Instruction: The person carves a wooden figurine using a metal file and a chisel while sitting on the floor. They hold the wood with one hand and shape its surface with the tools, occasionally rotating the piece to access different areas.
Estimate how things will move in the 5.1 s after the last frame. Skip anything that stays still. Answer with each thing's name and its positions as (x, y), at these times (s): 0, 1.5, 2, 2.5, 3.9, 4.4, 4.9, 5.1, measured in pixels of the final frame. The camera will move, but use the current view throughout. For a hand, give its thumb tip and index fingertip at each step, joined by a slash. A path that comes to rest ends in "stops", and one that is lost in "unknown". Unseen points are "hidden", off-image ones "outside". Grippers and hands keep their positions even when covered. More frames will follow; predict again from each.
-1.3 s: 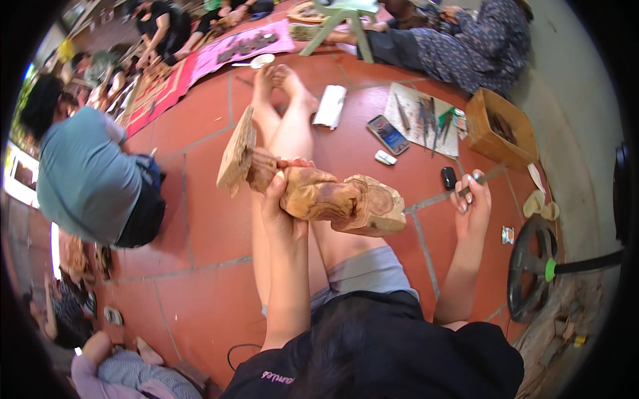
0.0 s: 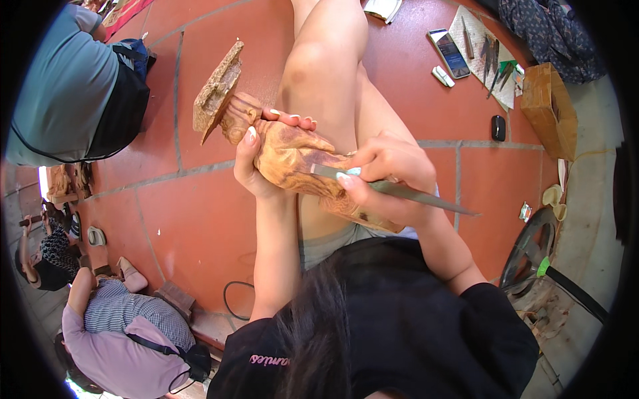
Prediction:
carved wooden figurine: (300, 165) (309, 171) (310, 172) (313, 166) (349, 132) (348, 137) (344, 150) (348, 153)
flat metal chisel: (391, 189) (427, 184) (438, 175) (434, 156) (430, 187) (423, 196) (412, 205) (422, 217)
left hand: (242, 138)/(267, 117) (232, 135)/(260, 119) (232, 134)/(258, 117) (235, 126)/(268, 107) (335, 108)/(334, 72) (338, 115)/(346, 82) (330, 137)/(345, 84) (333, 139)/(348, 88)
right hand: (348, 181)/(366, 184) (377, 177)/(395, 180) (384, 170)/(402, 175) (370, 143)/(386, 156) (401, 161)/(401, 143) (394, 175)/(397, 159) (387, 181)/(392, 162) (399, 192)/(399, 177)

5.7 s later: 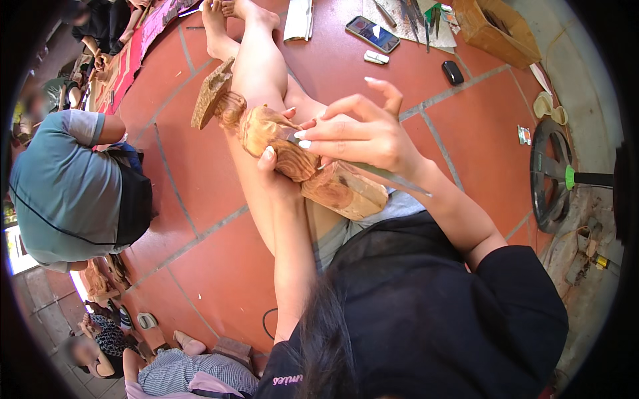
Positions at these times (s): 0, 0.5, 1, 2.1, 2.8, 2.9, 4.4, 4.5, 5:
flat metal chisel: (361, 166) (377, 172) (382, 178) (358, 174) (366, 183) (370, 186) (369, 188) (374, 194) (377, 134)
left hand: (269, 152)/(275, 109) (269, 151)/(279, 110) (268, 147)/(278, 109) (269, 142)/(279, 109) (268, 142)/(277, 108) (268, 142)/(277, 108) (266, 140)/(277, 109) (262, 140)/(277, 108) (236, 159)/(265, 107)
right hand: (330, 157)/(319, 142) (342, 164)/(332, 154) (350, 167)/(341, 161) (338, 164)/(330, 157) (341, 172)/(334, 161) (343, 175)/(335, 165) (343, 172)/(333, 163) (350, 177)/(338, 167) (338, 141)/(325, 125)

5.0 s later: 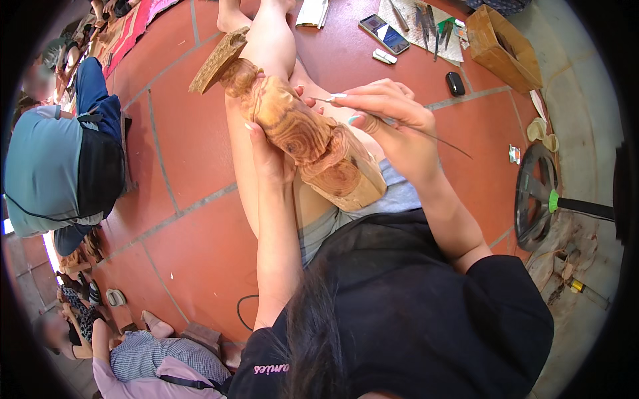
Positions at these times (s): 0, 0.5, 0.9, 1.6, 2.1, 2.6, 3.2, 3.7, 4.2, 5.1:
flat metal chisel: (391, 121) (355, 165) (344, 153) (368, 169) (375, 171) (371, 166) (375, 172) (378, 179) (376, 172) (417, 154)
left hand: (241, 125)/(275, 82) (246, 126)/(274, 82) (244, 122)/(273, 82) (244, 121)/(277, 83) (240, 118)/(275, 82) (237, 117)/(275, 84) (235, 117)/(279, 86) (237, 118)/(279, 86) (238, 119)/(278, 86) (277, 114)/(274, 88)
right hand: (350, 122)/(342, 104) (330, 149)/(319, 135) (319, 133)/(306, 124) (344, 149)/(330, 135) (351, 151)/(337, 138) (346, 143)/(334, 136) (350, 148)/(337, 136) (351, 154)/(341, 144) (351, 149)/(339, 137) (379, 147)/(375, 134)

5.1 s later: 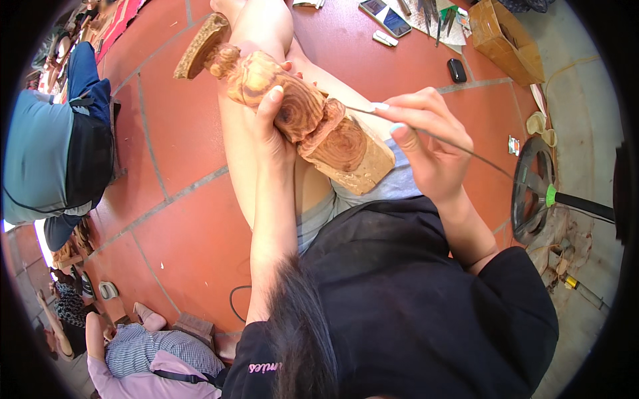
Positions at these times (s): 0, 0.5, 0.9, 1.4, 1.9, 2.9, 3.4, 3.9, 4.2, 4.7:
carved wooden figurine: (292, 106) (292, 98) (293, 105) (291, 98) (282, 95) (274, 105) (275, 97) (268, 106) stops
flat metal chisel: (429, 135) (404, 109) (409, 109) (393, 99) (355, 109) (375, 87) (374, 88) (363, 101) (352, 101) (354, 106)
left hand: (273, 88)/(270, 62) (317, 92)/(260, 66) (244, 86)/(259, 71) (237, 85)/(266, 67) (231, 95)/(277, 64) (275, 110)/(245, 81) (273, 113)/(251, 75) (223, 110)/(242, 77) (233, 101)/(237, 80) (228, 108)/(251, 80)
right hand: (387, 125)/(383, 110) (378, 112)/(376, 100) (380, 114)/(381, 103) (362, 104)/(363, 93) (331, 99)/(333, 86) (344, 91)/(332, 83) (328, 86)/(328, 90) (304, 98)/(317, 96) (302, 98)/(310, 94) (303, 97)/(315, 98)

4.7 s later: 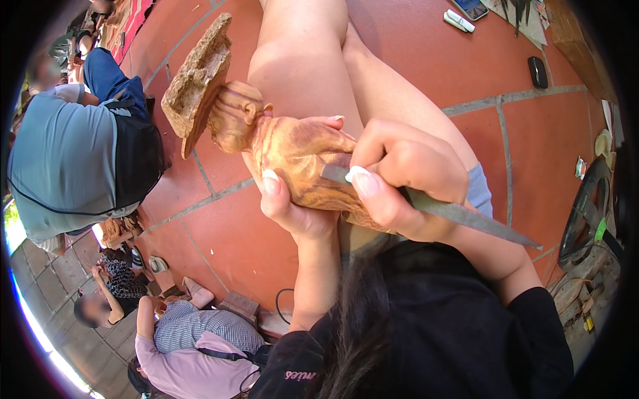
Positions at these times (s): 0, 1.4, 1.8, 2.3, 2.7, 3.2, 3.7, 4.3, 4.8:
flat metal chisel: (431, 206) (438, 200) (439, 186) (440, 170) (443, 174) (446, 175) (446, 182) (449, 167) (439, 211)
left hand: (256, 181)/(287, 114) (263, 162)/(270, 106) (263, 164)/(273, 106) (256, 171)/(314, 114) (255, 175)/(304, 115) (263, 171)/(276, 108) (263, 177)/(278, 110) (263, 181)/(301, 124) (261, 173)/(276, 107)
right hand: (360, 178)/(378, 182) (365, 171)/(386, 177) (364, 157)/(384, 169) (366, 150)/(389, 170) (361, 157)/(382, 173) (368, 153)/(385, 168) (370, 156)/(389, 174) (367, 155)/(390, 172) (363, 178)/(390, 187)

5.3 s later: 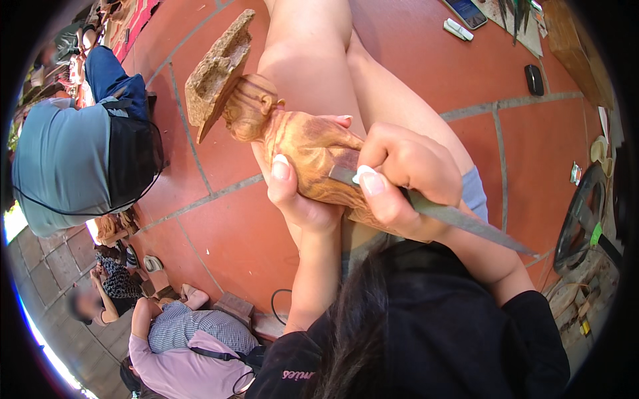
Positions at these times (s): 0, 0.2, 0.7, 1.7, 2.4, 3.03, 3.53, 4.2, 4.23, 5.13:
carved wooden figurine: (319, 159) (319, 157) (318, 159) (318, 160) (317, 152) (316, 152) (317, 148) (318, 146) (319, 145) (325, 150)
flat metal chisel: (431, 208) (428, 212) (428, 216) (435, 203) (421, 204) (416, 225) (413, 222) (413, 228) (413, 228) (398, 243)
left hand: (271, 161)/(276, 107) (274, 159)/(275, 107) (271, 161)/(280, 108) (264, 165)/(311, 116) (267, 160)/(289, 109) (279, 155)/(276, 107) (284, 147)/(275, 106) (286, 147)/(279, 105) (286, 146)/(279, 104) (284, 145)/(285, 113)
right hand: (363, 174)/(386, 182) (360, 176)/(386, 182) (357, 180)/(383, 186) (370, 170)/(390, 181) (352, 168)/(372, 173) (345, 176)/(374, 185) (344, 182)/(380, 190) (336, 184)/(378, 193) (336, 186)/(379, 196) (339, 181)/(367, 195)

